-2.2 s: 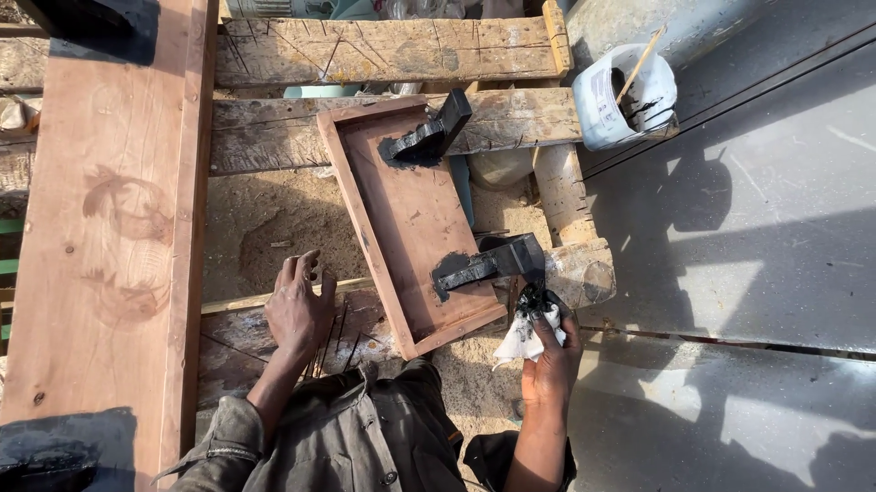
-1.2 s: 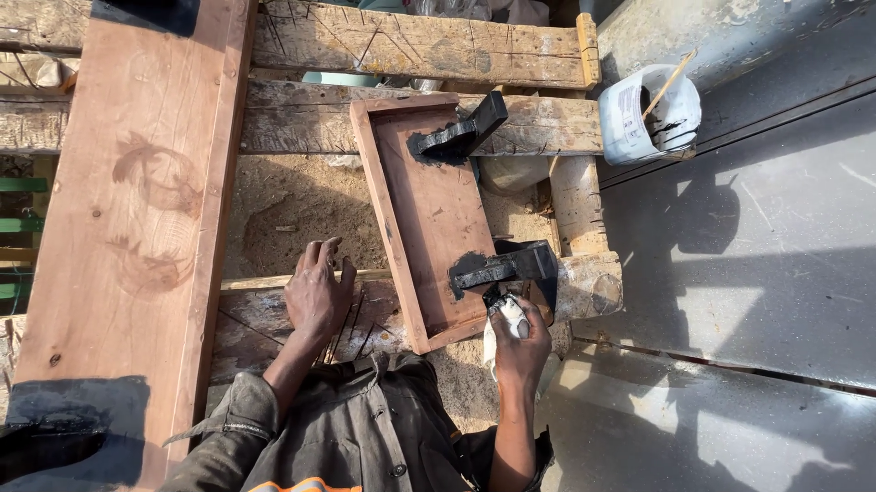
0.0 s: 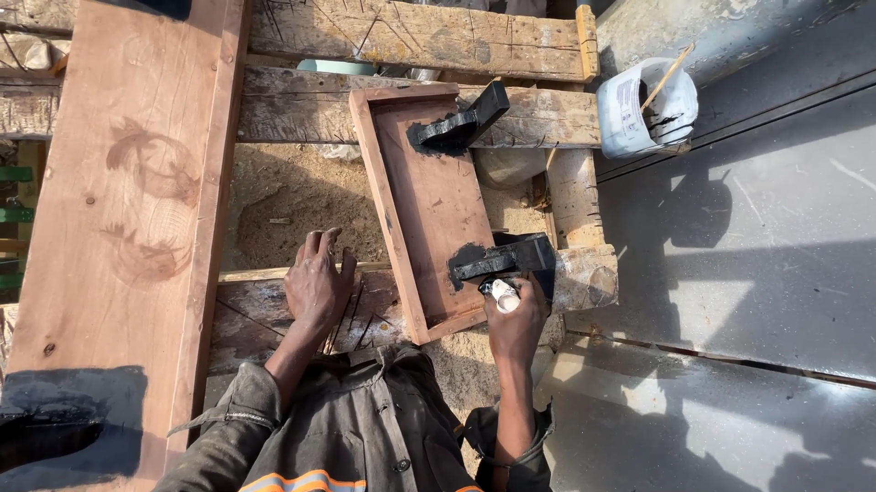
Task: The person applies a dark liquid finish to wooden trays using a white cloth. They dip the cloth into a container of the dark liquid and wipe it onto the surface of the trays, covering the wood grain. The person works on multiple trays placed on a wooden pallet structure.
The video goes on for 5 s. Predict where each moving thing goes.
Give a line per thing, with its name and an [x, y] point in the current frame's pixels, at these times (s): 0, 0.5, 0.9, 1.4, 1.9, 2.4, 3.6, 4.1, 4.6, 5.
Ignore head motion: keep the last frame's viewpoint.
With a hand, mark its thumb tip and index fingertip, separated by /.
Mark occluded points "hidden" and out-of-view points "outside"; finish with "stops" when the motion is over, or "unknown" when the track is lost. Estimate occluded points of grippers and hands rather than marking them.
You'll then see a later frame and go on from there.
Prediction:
white cloth stained black: [502, 292] [526, 296] [515, 291] [516, 292] [521, 320] [510, 337] [509, 319] [532, 321] [499, 313] [483, 317]
left hand: [344, 256]/[338, 236] [346, 256]/[340, 236] [346, 257]/[339, 236] [346, 256]/[338, 236] [347, 256]/[339, 237] [457, 309]/[457, 301] [484, 331]/[498, 301] [386, 265]/[391, 240] [368, 257]/[368, 236] [369, 255]/[367, 234]
right hand: [493, 304]/[509, 288] [515, 312]/[528, 296] [514, 300]/[530, 291] [508, 300]/[539, 287] [526, 309]/[536, 296] [535, 318]/[526, 306] [511, 324]/[533, 305] [532, 320]/[557, 320] [506, 315]/[516, 312] [484, 312]/[506, 313]

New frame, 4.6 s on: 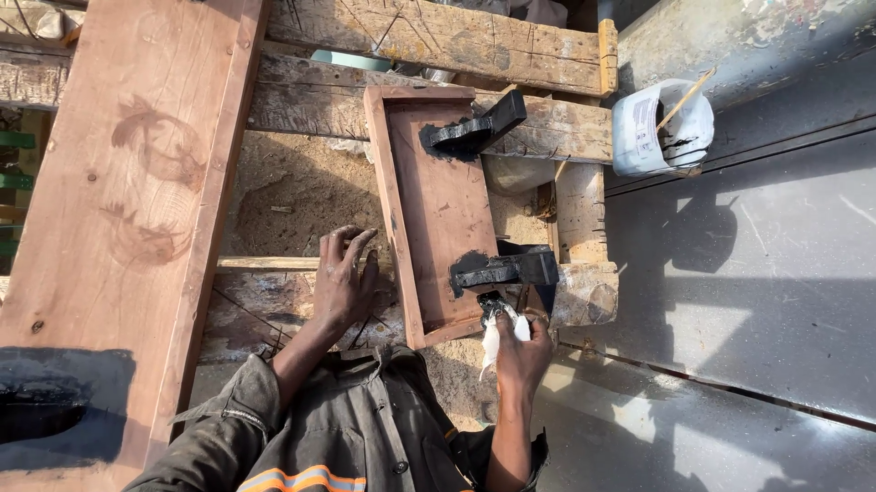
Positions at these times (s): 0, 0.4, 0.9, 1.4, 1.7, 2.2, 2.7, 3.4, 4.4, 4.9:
white cloth stained black: [498, 324] [481, 326] [477, 325] [495, 321] [523, 314] [507, 315] [523, 312] [503, 310] [514, 308] [491, 303]
right hand: [505, 326]/[515, 324] [483, 322]/[505, 324] [479, 322]/[494, 326] [501, 317]/[511, 326] [528, 307]/[538, 319] [514, 312]/[522, 322] [527, 310]/[540, 317] [512, 305]/[516, 314] [521, 322]/[512, 311] [497, 316]/[486, 307]

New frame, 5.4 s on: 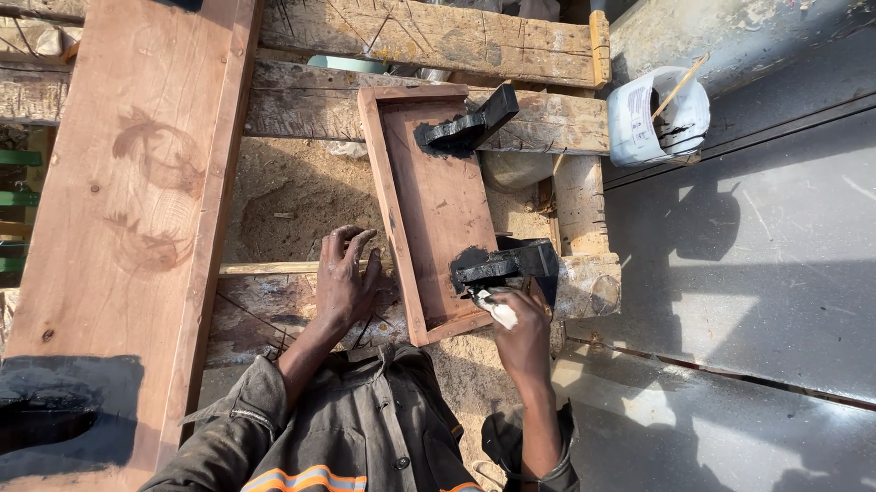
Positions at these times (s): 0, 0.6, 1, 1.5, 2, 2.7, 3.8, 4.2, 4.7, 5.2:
white cloth stained black: [497, 307] [508, 300] [506, 302] [494, 301] [490, 302] [496, 299] [484, 303] [453, 285] [466, 294] [462, 294]
right hand: [501, 319]/[493, 304] [510, 305]/[528, 298] [503, 309]/[518, 305] [497, 308]/[509, 305] [492, 309]/[505, 304] [500, 307]/[507, 301] [481, 309]/[496, 304] [457, 299]/[462, 279] [467, 307]/[472, 294] [462, 304]/[470, 289]

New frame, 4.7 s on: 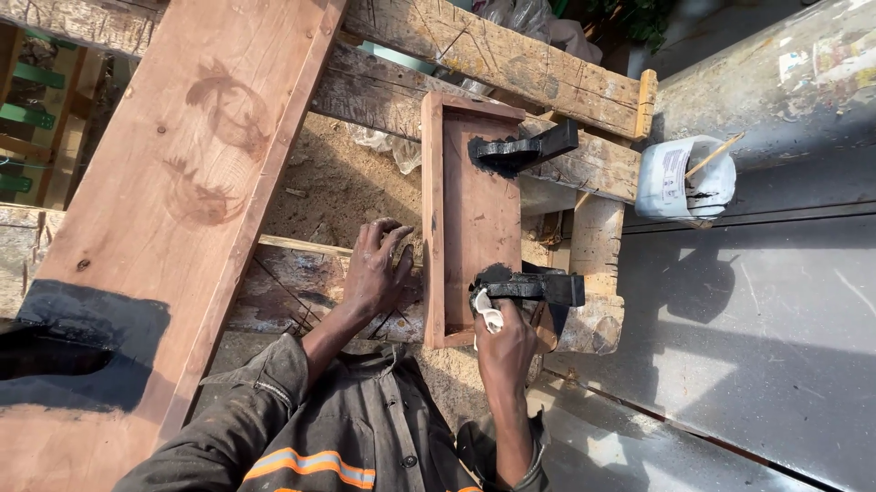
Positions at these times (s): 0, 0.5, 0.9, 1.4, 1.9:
white cloth stained black: [486, 307] [484, 307] [496, 290] [488, 285] [489, 297]
right hand: [485, 320]/[492, 308] [482, 316]/[491, 303] [496, 297]/[509, 284] [500, 299]/[492, 277] [500, 310]/[494, 282]

